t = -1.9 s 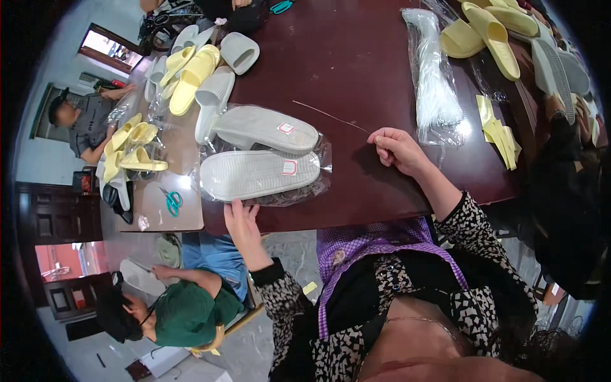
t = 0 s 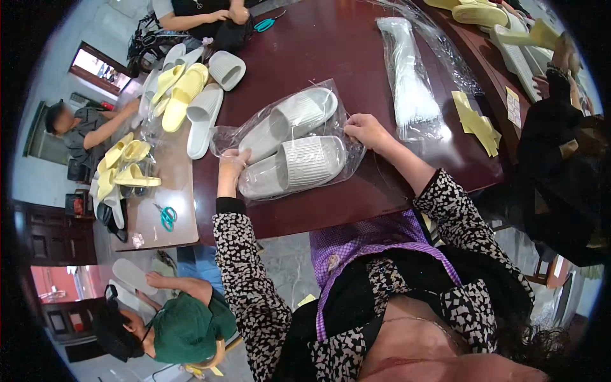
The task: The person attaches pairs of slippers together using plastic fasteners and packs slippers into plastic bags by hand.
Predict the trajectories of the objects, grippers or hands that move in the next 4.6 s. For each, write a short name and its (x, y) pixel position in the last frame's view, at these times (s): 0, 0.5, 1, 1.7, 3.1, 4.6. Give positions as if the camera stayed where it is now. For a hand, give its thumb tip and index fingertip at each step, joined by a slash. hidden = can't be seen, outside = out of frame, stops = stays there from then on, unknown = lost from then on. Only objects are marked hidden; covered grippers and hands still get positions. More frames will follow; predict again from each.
light gray slipper: (288, 120) (282, 120) (268, 106) (296, 91) stops
light gray slipper: (293, 166) (311, 149) (321, 125) stops
clear plastic bag: (291, 141) (325, 120) (406, 38) (250, 172) (118, 140) (155, 115)
thin plastic fastener string: hidden hidden hidden hidden (240, 195) (254, 119)
left hand: (248, 152)/(242, 154) (246, 148)/(246, 151) (245, 138)/(250, 139) (304, 188)/(301, 146) (116, 172)/(121, 168) (289, 153)/(281, 143)
right hand: (344, 129)/(344, 132) (379, 86)/(377, 89) (474, 18)/(470, 15) (295, 154)/(285, 152) (278, 215)/(273, 214) (286, 152)/(282, 159)

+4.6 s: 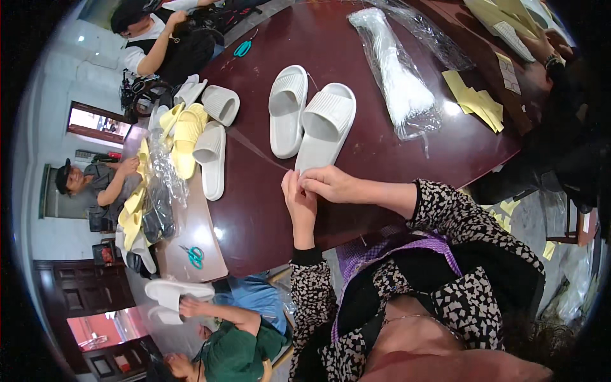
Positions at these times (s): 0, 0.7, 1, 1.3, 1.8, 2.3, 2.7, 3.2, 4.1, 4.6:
light gray slipper: (287, 111) (287, 111) (287, 111) (287, 111) (287, 111) (319, 61) (307, 63) outside hidden hidden
light gray slipper: (325, 129) (325, 129) (325, 129) (325, 129) (325, 129) (351, 89) (345, 37) (504, 3) hidden hidden
light gray slipper: hidden (278, 211) (283, 201) (274, 183) (327, 157) (328, 158) (320, 164) (327, 166) (334, 148) (360, 147)
light gray slipper: hidden (253, 155) (253, 155) (253, 134) (284, 136) (285, 135) (273, 143) (281, 144) (289, 142) (316, 150)
thin plastic fastener string: (263, 156) (337, 126) (341, 121) (334, 96) (377, 172) (304, 62) (336, 87) (351, 99) (383, 130) (379, 126)
left hand: (305, 179)/(295, 171) (266, 214)/(253, 200) (253, 208)/(242, 191) (250, 167)/(243, 154) (298, 146)/(292, 134) (301, 153)/(293, 146) (294, 159)/(287, 153) (300, 160)/(293, 154) (310, 145)/(298, 139) (337, 145)/(328, 145)
right hand: (302, 183)/(300, 190) (347, 145)/(339, 153) (349, 136)/(341, 143) (349, 126)/(341, 135) (355, 112)/(347, 117) (333, 75)/(326, 70) (339, 5)/(335, 14) unknown

